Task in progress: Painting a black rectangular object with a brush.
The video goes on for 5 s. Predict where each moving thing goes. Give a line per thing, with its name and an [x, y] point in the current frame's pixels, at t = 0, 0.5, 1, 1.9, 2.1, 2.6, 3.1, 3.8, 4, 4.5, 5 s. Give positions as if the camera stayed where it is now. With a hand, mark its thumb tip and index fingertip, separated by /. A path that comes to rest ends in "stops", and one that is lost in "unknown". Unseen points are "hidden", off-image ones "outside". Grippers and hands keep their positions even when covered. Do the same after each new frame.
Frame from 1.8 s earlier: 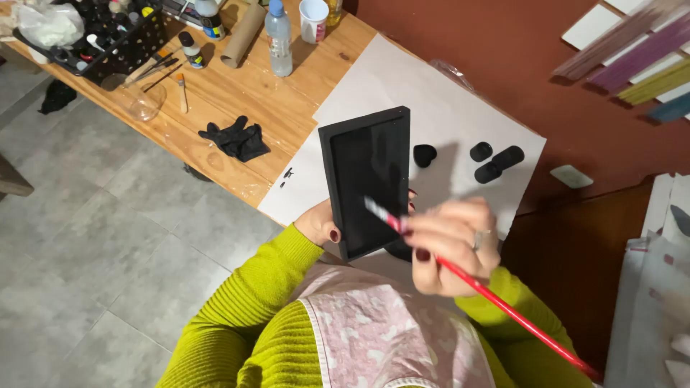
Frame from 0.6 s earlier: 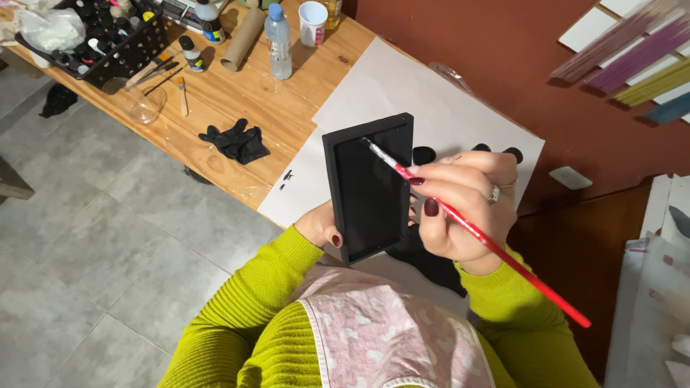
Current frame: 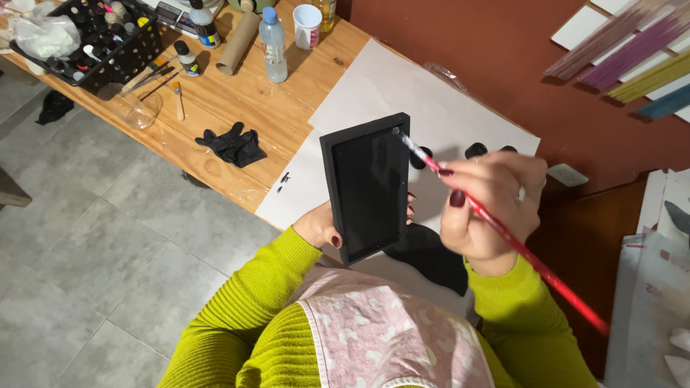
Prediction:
black rectangular tray: [369, 186] [368, 187] [370, 188] [382, 183] [383, 181] [369, 173] [309, 189] [319, 192] [315, 187] [330, 187] [340, 200]
red-handled paintbrush: [494, 223] [472, 242] [475, 244] [488, 246] [481, 238] [489, 260] [426, 161] [398, 165] [397, 161] [440, 214] [472, 248]
left hand: [332, 243]/[405, 193] [339, 249]/[406, 194] [357, 254]/[406, 187] [373, 251]/[401, 186] [374, 249]/[402, 182] [365, 237]/[392, 176] [310, 226]/[325, 197] [321, 221]/[332, 202] [317, 217]/[327, 199] [300, 221]/[362, 193] [300, 259]/[382, 206]
right hand: [452, 184]/[449, 176] [435, 195]/[433, 187] [439, 193]/[436, 184] [448, 193]/[444, 190] [444, 186]/[440, 175] [442, 224]/[437, 212] [410, 164]/[404, 162] [381, 167]/[375, 174] [384, 161]/[377, 167] [422, 197]/[415, 189] [434, 222]/[428, 204]

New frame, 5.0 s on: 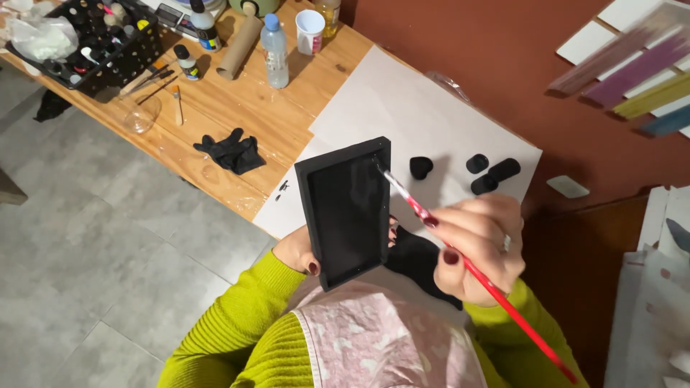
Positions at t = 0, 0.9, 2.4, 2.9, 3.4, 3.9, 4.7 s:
black rectangular tray: [346, 211] [359, 214] [361, 209] [359, 209] [361, 212] [361, 209] [360, 204]
red-handled paintbrush: [474, 272] [484, 286] [486, 292] [487, 307] [494, 280] [508, 308] [497, 303]
left hand: [307, 272]/[386, 216] [321, 280]/[396, 220] [322, 275]/[395, 220] [320, 273]/[396, 211] [318, 274]/[399, 215] [322, 273]/[399, 221] [322, 268]/[398, 209]
right hand: [439, 245]/[434, 225] [450, 253]/[439, 237] [457, 269]/[441, 252] [447, 271]/[433, 253] [469, 245]/[454, 225] [470, 265]/[452, 248] [454, 264]/[440, 248]

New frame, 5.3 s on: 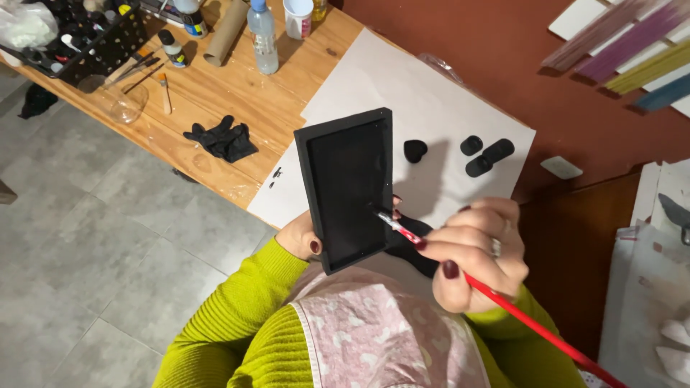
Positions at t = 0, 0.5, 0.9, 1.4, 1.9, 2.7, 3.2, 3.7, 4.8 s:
black rectangular tray: [347, 189] [347, 187] [345, 186] [342, 182] [347, 180] [355, 175] [356, 175] [358, 173] [361, 169]
red-handled paintbrush: [496, 299] [493, 279] [516, 287] [476, 273] [477, 263] [434, 216] [444, 238] [441, 247] [462, 253]
left hand: [317, 250]/[390, 193] [317, 247]/[390, 192] [313, 243]/[387, 187] [309, 245]/[384, 191] [319, 249]/[386, 182] [360, 242]/[377, 181] [362, 241]/[379, 180] stops
right hand: [444, 252]/[426, 242] [451, 243]/[434, 228] [466, 247]/[451, 236] [439, 229]/[434, 219] [444, 224]/[440, 215] [419, 185]/[408, 171] [420, 200]/[412, 188] [420, 212]/[411, 201] [437, 220]/[432, 208]

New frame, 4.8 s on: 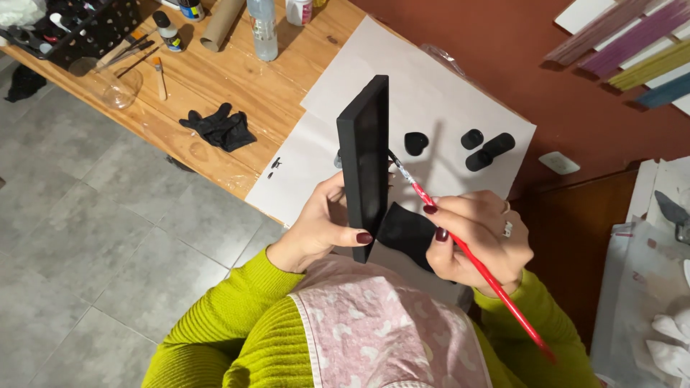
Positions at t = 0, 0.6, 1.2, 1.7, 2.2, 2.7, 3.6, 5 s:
black rectangular tray: [364, 165] [358, 167] [334, 175] [338, 174] [347, 174] [339, 169] [336, 170] [346, 174]
red-handled paintbrush: [467, 251] [451, 252] [491, 277] [468, 289] [496, 292] [453, 292] [457, 297] [419, 308]
left hand: [368, 239]/[384, 178] [358, 237]/[382, 182] [311, 236]/[381, 167] [307, 239]/[380, 167] [330, 249]/[389, 170] [324, 241]/[386, 169] [310, 236]/[379, 160] [314, 236]/[387, 166]
right hand: [442, 217]/[437, 205] [429, 218]/[422, 203] [457, 240]/[455, 230] [442, 258]/[441, 245] [453, 256]/[444, 241] [430, 255]/[425, 240] [436, 276]/[426, 257] [407, 285]/[396, 263]

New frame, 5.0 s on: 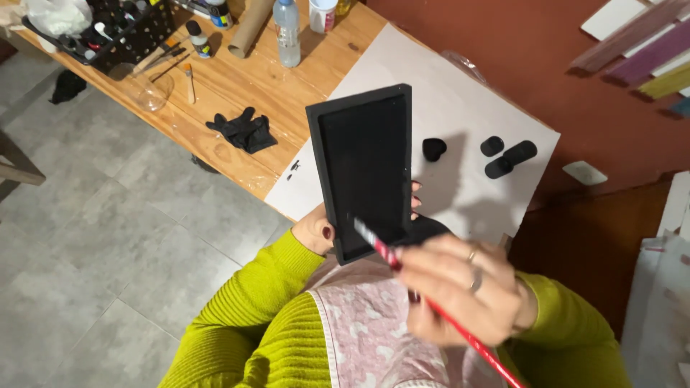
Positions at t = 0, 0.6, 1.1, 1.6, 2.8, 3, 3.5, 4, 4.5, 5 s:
red-handled paintbrush: [433, 305] [444, 317] [437, 260] [459, 266] [473, 269] [481, 278] [479, 278] [444, 296] [434, 317] [431, 331]
left hand: [331, 231]/[404, 166] [330, 231]/[405, 166] [325, 235]/[378, 201] [328, 231]/[373, 205] [331, 236]/[407, 169] stops
right hand: [422, 282]/[411, 260] [436, 293]/[422, 274] [406, 224]/[399, 208] [428, 237]/[417, 219] [444, 254]/[435, 236] [442, 253]/[437, 234] [446, 261]/[441, 246] [430, 282]/[416, 262] [423, 295]/[410, 269] [416, 313]/[403, 289]

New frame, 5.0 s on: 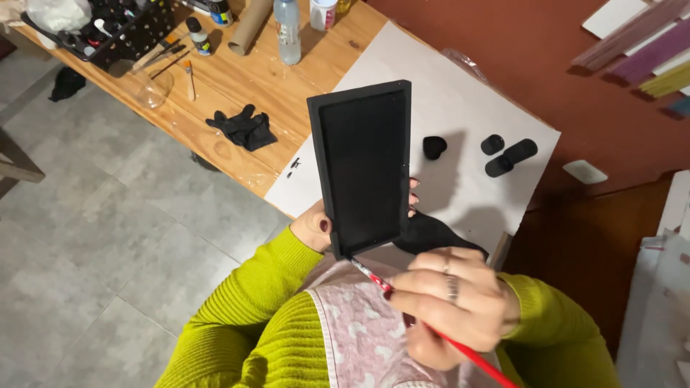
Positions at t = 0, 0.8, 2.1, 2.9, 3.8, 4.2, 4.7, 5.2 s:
black rectangular tray: [362, 168] [356, 159] [354, 153] [342, 183] [350, 169] [366, 162] [365, 168] [369, 169]
red-handled paintbrush: [431, 328] [529, 204] [521, 140] [421, 150] [488, 172] [507, 221] [496, 254] [500, 263]
left hand: [324, 228]/[404, 166] [320, 217]/[398, 157] [363, 191]/[359, 159] [349, 203]/[350, 189] [357, 198]/[351, 176] [372, 212]/[356, 165] [371, 223]/[352, 170] [374, 224]/[357, 171]
right hand: [416, 310]/[403, 286] [476, 209]/[453, 207] [508, 135]/[498, 130] [411, 157]/[404, 156] [467, 171]/[467, 164] [453, 195]/[453, 192] [441, 231]/[439, 226] [446, 240]/[442, 230]

